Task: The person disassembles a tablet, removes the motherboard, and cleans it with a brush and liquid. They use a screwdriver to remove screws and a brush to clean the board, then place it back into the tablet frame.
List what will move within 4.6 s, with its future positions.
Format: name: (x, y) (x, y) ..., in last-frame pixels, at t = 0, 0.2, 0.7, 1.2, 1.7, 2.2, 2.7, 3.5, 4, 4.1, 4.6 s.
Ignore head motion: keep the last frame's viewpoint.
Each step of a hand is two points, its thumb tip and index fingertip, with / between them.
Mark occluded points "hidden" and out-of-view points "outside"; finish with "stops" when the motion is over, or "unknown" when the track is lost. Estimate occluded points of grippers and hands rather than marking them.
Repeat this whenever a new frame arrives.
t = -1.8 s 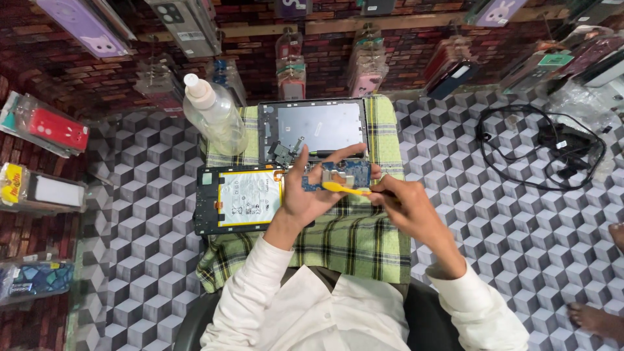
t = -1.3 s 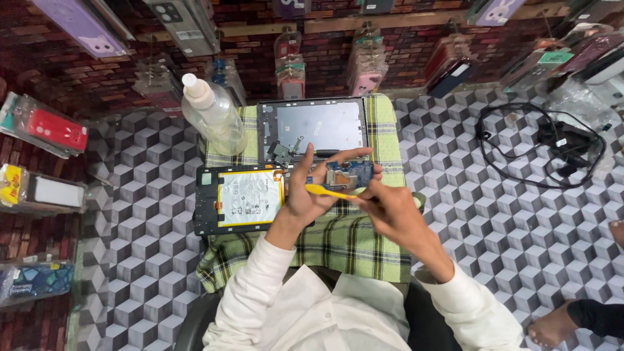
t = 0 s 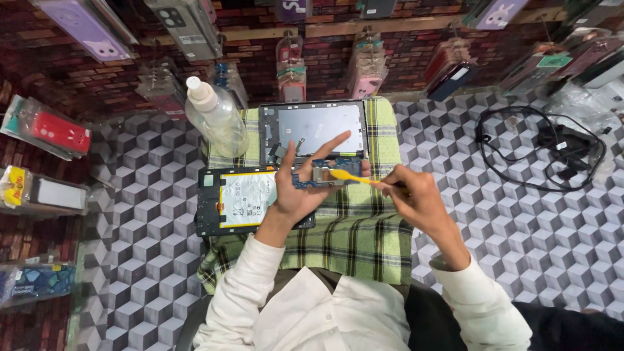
blue circuit board: (329, 174) (325, 174) (330, 172) (328, 164) (323, 161) (323, 161) (325, 164) (315, 156) (317, 158) (319, 159) (323, 160)
yellow toothbrush: (371, 182) (384, 174) (370, 179) (385, 166) (381, 165) (370, 161) (359, 163) (366, 181) (369, 172) (379, 156) (362, 166)
left hand: (287, 141)/(348, 134) (286, 141)/(347, 134) (292, 140)/(350, 134) (290, 134)/(350, 135) (286, 125)/(346, 124) (288, 124)/(350, 125) (288, 126)/(355, 134) (271, 122)/(335, 116) (277, 123)/(339, 120) (278, 125)/(341, 120) (284, 125)/(344, 122)
right hand: (387, 183)/(392, 185) (395, 177)/(399, 180) (387, 180)/(393, 182) (396, 180)/(402, 184) (393, 173)/(395, 176) (383, 169)/(385, 171) (369, 171)/(378, 173) (384, 179)/(387, 180) (385, 172)/(390, 172) (387, 172)/(390, 172) (372, 172)/(378, 174)

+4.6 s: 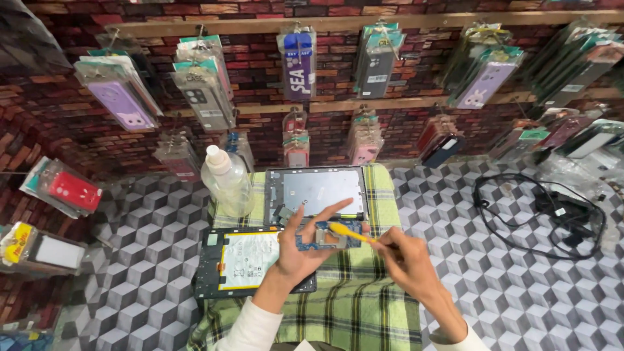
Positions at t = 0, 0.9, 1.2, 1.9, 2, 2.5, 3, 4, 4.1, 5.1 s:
blue circuit board: (331, 236) (333, 233) (337, 233) (337, 235) (332, 235) (325, 233) (328, 236) (321, 227) (322, 227) (329, 231)
yellow toothbrush: (367, 240) (341, 255) (340, 259) (340, 248) (342, 253) (375, 241) (377, 242) (369, 254) (377, 244) (345, 260)
left hand: (297, 205)/(350, 201) (297, 200)/(354, 206) (293, 198)/(358, 204) (291, 203)/(357, 211) (292, 203)/(353, 208) (287, 202)/(341, 194) (299, 206)/(349, 205) (285, 199)/(336, 191) (287, 200)/(338, 193) (301, 205)/(345, 197)
right hand: (376, 246)/(382, 248) (353, 262)/(360, 262) (352, 261)/(363, 262) (350, 257)/(360, 259) (355, 258)/(363, 260) (381, 252)/(388, 254) (384, 251)/(388, 252) (383, 256)/(388, 258) (384, 253)/(389, 255) (357, 264)/(363, 265)

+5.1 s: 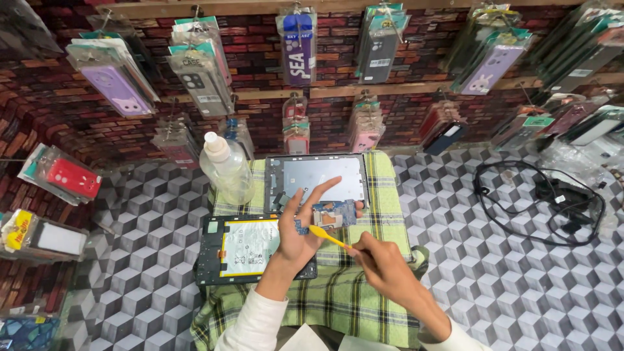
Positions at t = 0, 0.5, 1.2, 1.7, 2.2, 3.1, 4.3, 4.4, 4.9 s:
blue circuit board: (327, 216) (329, 215) (322, 212) (320, 215) (325, 223) (318, 212) (334, 224) stops
yellow toothbrush: (343, 245) (341, 242) (356, 234) (366, 229) (358, 235) (378, 221) (334, 267) (335, 265) (342, 262)
left hand: (298, 190)/(344, 182) (292, 188)/(341, 178) (280, 188)/(332, 175) (275, 192)/(327, 174) (288, 195)/(341, 188) (280, 189)/(331, 180) (311, 217)/(337, 175) (308, 219)/(343, 178) (313, 214)/(354, 185)
right hand: (356, 249)/(361, 250) (353, 250)/(357, 249) (366, 242)/(371, 243) (375, 237)/(377, 238) (375, 238)/(378, 238) (389, 231)/(391, 233) (338, 263)/(337, 252) (338, 263)/(337, 251) (332, 265)/(336, 249)

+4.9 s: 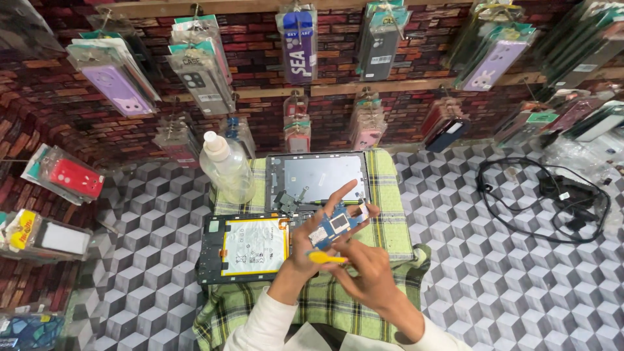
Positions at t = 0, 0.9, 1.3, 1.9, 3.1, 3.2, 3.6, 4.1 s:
blue circuit board: (336, 225) (326, 223) (327, 220) (323, 223) (325, 229) (320, 225) (318, 222) (327, 231)
yellow toothbrush: (343, 260) (352, 234) (351, 236) (360, 230) (369, 225) (377, 225) (388, 231) (379, 233)
left hand: (315, 213)/(356, 183) (286, 192)/(361, 203) (289, 190)/(359, 194) (284, 190)/(355, 201) (291, 191)/(360, 201) (285, 189)/(357, 199) (277, 191)/(353, 193) (295, 197)/(360, 197)
right hand: (334, 264)/(338, 248) (350, 238)/(361, 237) (351, 241)/(359, 241) (360, 237)/(367, 231) (369, 228)/(383, 235) (373, 230)/(387, 238) (385, 234)/(393, 240) (381, 234)/(392, 244)

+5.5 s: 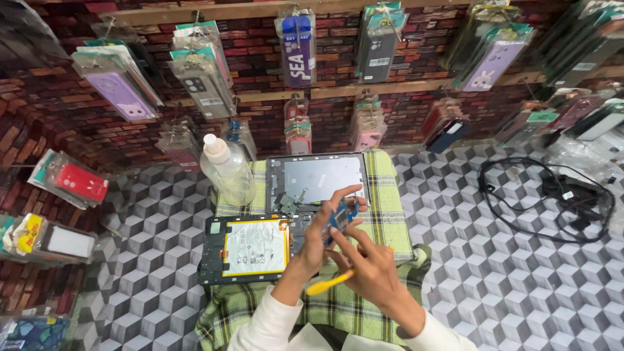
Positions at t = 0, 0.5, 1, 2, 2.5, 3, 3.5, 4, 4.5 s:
blue circuit board: (341, 216) (356, 202) (344, 210) (340, 213) (336, 209) (338, 216) (329, 217) (332, 218) (334, 221)
yellow toothbrush: (344, 277) (404, 242) (400, 219) (396, 221) (398, 201) (365, 221) (380, 216) (370, 220) (365, 222)
left hand: (318, 201)/(355, 186) (342, 209)/(345, 191) (294, 183)/(348, 168) (301, 193)/(354, 169) (300, 178)/(347, 166) (304, 177)/(355, 176) (302, 182)/(352, 183) (304, 180)/(357, 186) (304, 183)/(358, 188)
right hand: (339, 253)/(338, 232) (375, 211)/(381, 195) (367, 214)/(377, 209) (363, 215)/(370, 219) (398, 203)/(398, 212) (372, 217)/(388, 226) (378, 215)/(395, 225) (371, 218)/(389, 229) (371, 219)/(387, 228)

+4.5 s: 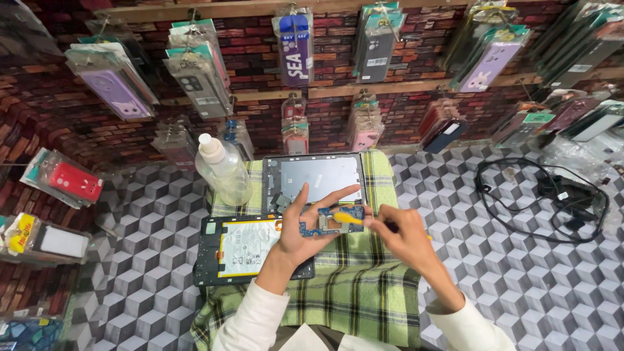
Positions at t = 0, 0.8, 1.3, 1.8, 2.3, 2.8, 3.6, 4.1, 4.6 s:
yellow toothbrush: (364, 222) (375, 225) (378, 221) (372, 222) (376, 223) (369, 227) (353, 235) (334, 238) (333, 225)
left hand: (302, 183)/(357, 188) (298, 185)/(344, 178) (296, 180)/(345, 178) (299, 181)/(347, 181) (298, 180)/(346, 180) (307, 184)/(354, 189) (300, 183)/(347, 181) (293, 184)/(350, 184) (294, 184)/(355, 190)
right hand: (369, 219)/(385, 228) (375, 227)/(393, 238) (378, 224)/(395, 234) (376, 221)/(395, 229) (379, 221)/(394, 230) (371, 222)/(390, 235) (354, 235)/(369, 243) (338, 237)/(353, 242) (339, 225)/(352, 231)

